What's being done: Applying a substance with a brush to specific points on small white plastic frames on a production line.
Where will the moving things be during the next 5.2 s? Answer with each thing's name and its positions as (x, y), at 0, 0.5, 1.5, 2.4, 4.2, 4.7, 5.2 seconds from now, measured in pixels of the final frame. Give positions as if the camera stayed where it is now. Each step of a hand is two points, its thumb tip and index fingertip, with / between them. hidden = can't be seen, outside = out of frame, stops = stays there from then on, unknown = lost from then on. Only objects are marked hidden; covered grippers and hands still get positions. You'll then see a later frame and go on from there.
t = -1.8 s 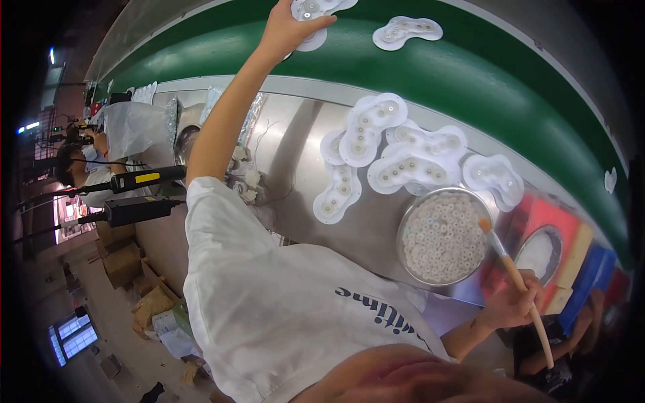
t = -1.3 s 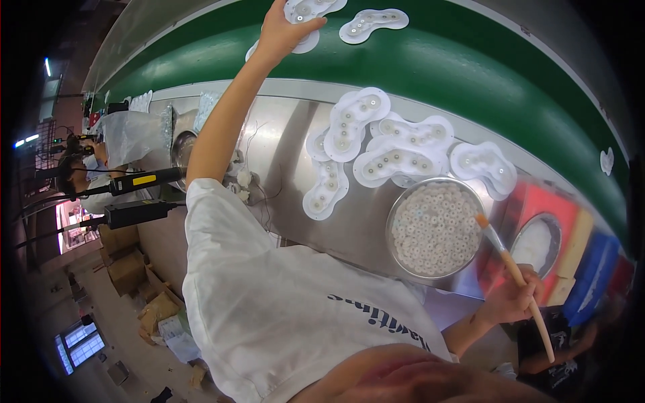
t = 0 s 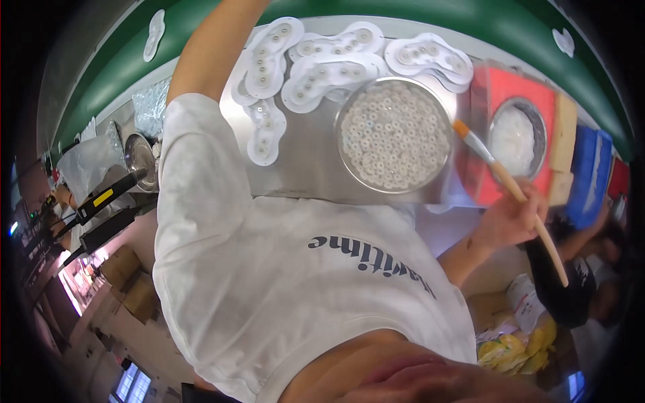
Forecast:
wooden-handled brush: (514, 189) (513, 215) (502, 211) (514, 200) (538, 222) (492, 190) (474, 214)
white plastic frame with gears: hidden hidden (283, 28) hidden (438, 142) (412, 141) (394, 145)
white plastic frame with gears: hidden hidden (296, 89) (252, 63) (269, 64) stops
left hand: outside outside (305, 54)/(267, 29) (269, 38)/(242, 22) (433, 107)/(467, 121) (398, 103)/(448, 117) (380, 100)/(434, 112)
right hand: (532, 202)/(522, 186) (529, 228)/(520, 211) (516, 219)/(508, 204) (529, 213)/(521, 197) (554, 238)/(547, 221) (505, 188)/(492, 181) (476, 210)/(473, 192)

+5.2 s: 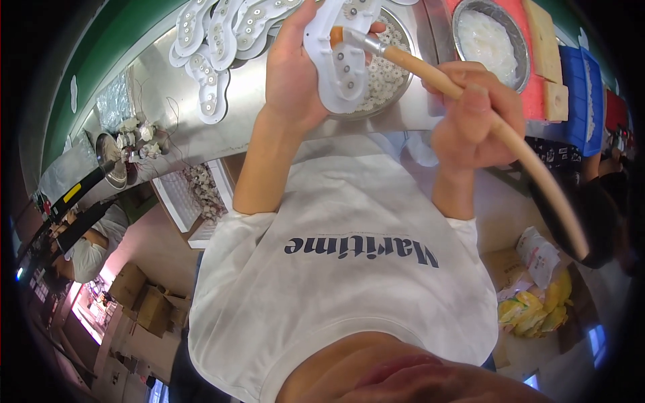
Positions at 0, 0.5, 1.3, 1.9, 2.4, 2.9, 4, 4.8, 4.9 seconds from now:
wooden-handled brush: (469, 101) (449, 109) (461, 95) (452, 103) (455, 103) (467, 111) (440, 109) (439, 96) (443, 118)
white plastic frame with gears: (341, 48) (321, 45) (325, 48) (308, 45) (311, 48) (320, 51) (294, 57) (307, 51) (302, 48)
left hand: (309, 3)/outside outside (287, 10)/outside (269, 1)/outside outside outside/(365, 0) (264, 5)/outside (280, 1)/outside (274, 1)/outside
right hand: (469, 90)/(457, 75) (451, 101)/(441, 85) (458, 77)/(452, 65) (454, 86)/(443, 77) (450, 85)/(440, 80) (466, 104)/(464, 89) (443, 97)/(431, 88) (449, 92)/(442, 79) (444, 108)/(439, 93)

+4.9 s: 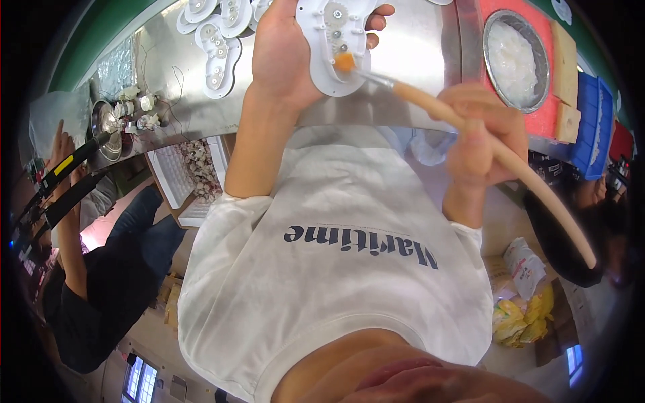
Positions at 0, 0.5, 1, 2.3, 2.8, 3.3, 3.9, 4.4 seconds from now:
wooden-handled brush: (474, 131) (501, 148) (571, 131) (535, 128) (500, 140) (500, 133) (496, 129) (495, 136)
white plastic frame with gears: (336, 30) (385, 19) (453, 41) (433, 48) (430, 48) (422, 46) (403, 46) (403, 34)
left hand: outside outside (393, 8)/(436, 21) (385, 19)/(417, 11) (363, 17)/(397, 3) (349, 15)/outside (332, 11)/(398, 7) (322, 11)/outside
right hand: (478, 121)/(473, 104) (504, 144)/(494, 127) (564, 99)/(558, 96) (537, 111)/(533, 107) (497, 112)/(505, 98) (488, 103)/(495, 91) (498, 117)/(498, 96) (494, 113)/(497, 88)

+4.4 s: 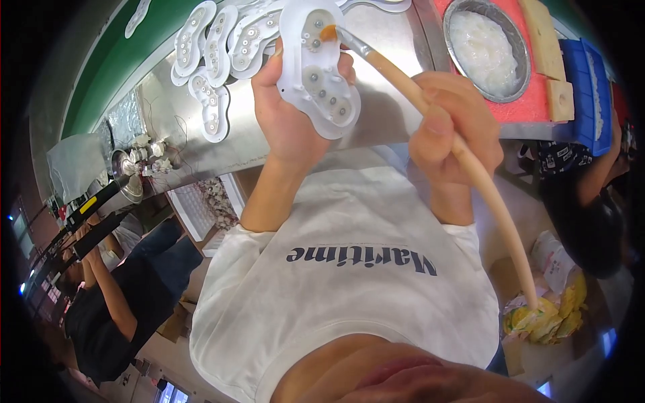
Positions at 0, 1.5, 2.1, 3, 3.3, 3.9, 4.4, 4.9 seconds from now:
wooden-handled brush: (445, 131) (438, 138) (426, 101) (473, 61) (498, 53) (517, 79) (542, 142) (539, 144)
white plastic frame with gears: (314, 69) (274, 85) (252, 78) (131, 10) (121, 20) stops
white plastic frame with gears: hidden hidden hidden (100, 57) (107, 50) outside outside outside
left hand: (275, 56)/(325, 27) (252, 37)/(315, 11) (256, 43)/(305, 21) outside (124, 47)/(113, 45) outside outside (266, 16)/outside
right hand: (436, 108)/(440, 82) (419, 114)/(419, 109) (415, 90)/(403, 85) (506, 60)/(474, 51) (518, 54)/(505, 60) (552, 92)/(525, 79) (567, 161)/(549, 138) (561, 157)/(543, 136)

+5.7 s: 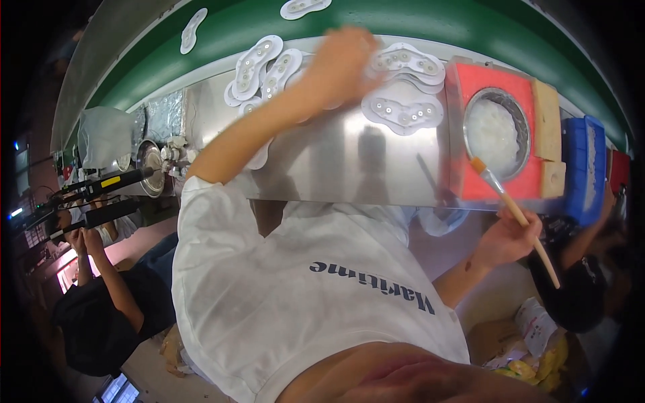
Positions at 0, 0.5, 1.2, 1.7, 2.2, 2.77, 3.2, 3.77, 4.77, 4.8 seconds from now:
wooden-handled brush: (518, 214) (534, 210) (538, 176) (535, 199) (481, 199) (456, 228) (448, 221) (457, 221) (451, 220) (451, 219)
white plastic frame with gears: (305, 7) (292, 3) (392, 153) (405, 148) (400, 161) (393, 163) (386, 161) (374, 155) (373, 160) (372, 161)
left hand: (377, 68)/(372, 42) (312, 1)/(287, 5) (373, 99)/(414, 139) (386, 95)/(435, 125) (385, 111)/(421, 116) (370, 112)/(409, 110) (360, 113)/(397, 106) (340, 107)/(393, 116) (334, 104)/(396, 93) (333, 106)/(396, 94)
right hand: (536, 225)/(524, 209) (544, 210)/(538, 199) (532, 152)/(525, 148) (554, 215)/(541, 196) (488, 195)/(484, 183) (452, 214)/(454, 203) (435, 203)/(442, 198) (451, 210)/(448, 196) (450, 204)/(445, 185) (450, 200)/(446, 183)

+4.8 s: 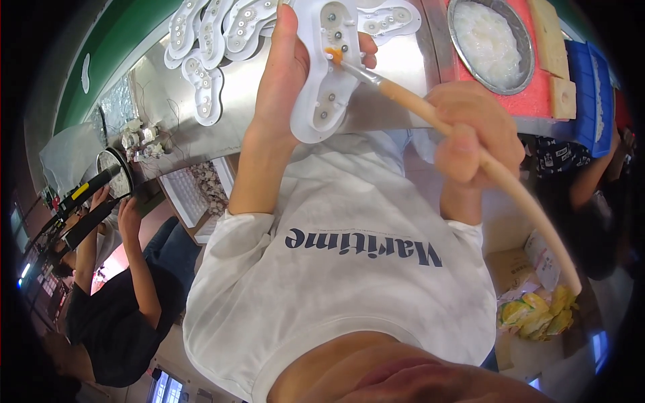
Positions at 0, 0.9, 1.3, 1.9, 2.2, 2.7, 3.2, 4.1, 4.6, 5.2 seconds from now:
wooden-handled brush: (466, 146) (451, 140) (448, 122) (458, 114) (459, 110) (490, 119) (549, 96) (492, 104) (476, 126) (475, 151)
white plastic frame with gears: (326, 66) (313, 57) (319, 58) (307, 51) (309, 47) (323, 37) (360, 44) (359, 38) (343, 41) (344, 48)
left hand: (268, 16)/outside outside outside outside (219, 0)/outside outside outside outside outside outside
right hand: (462, 117)/(450, 95) (431, 102)/(433, 98) (441, 98)/(436, 86) (455, 88)/(445, 83) (459, 92)/(441, 88) (507, 109)/(485, 107) (536, 66)/(523, 68) (506, 90)/(485, 89) (477, 109)/(457, 104) (465, 126)/(463, 121)

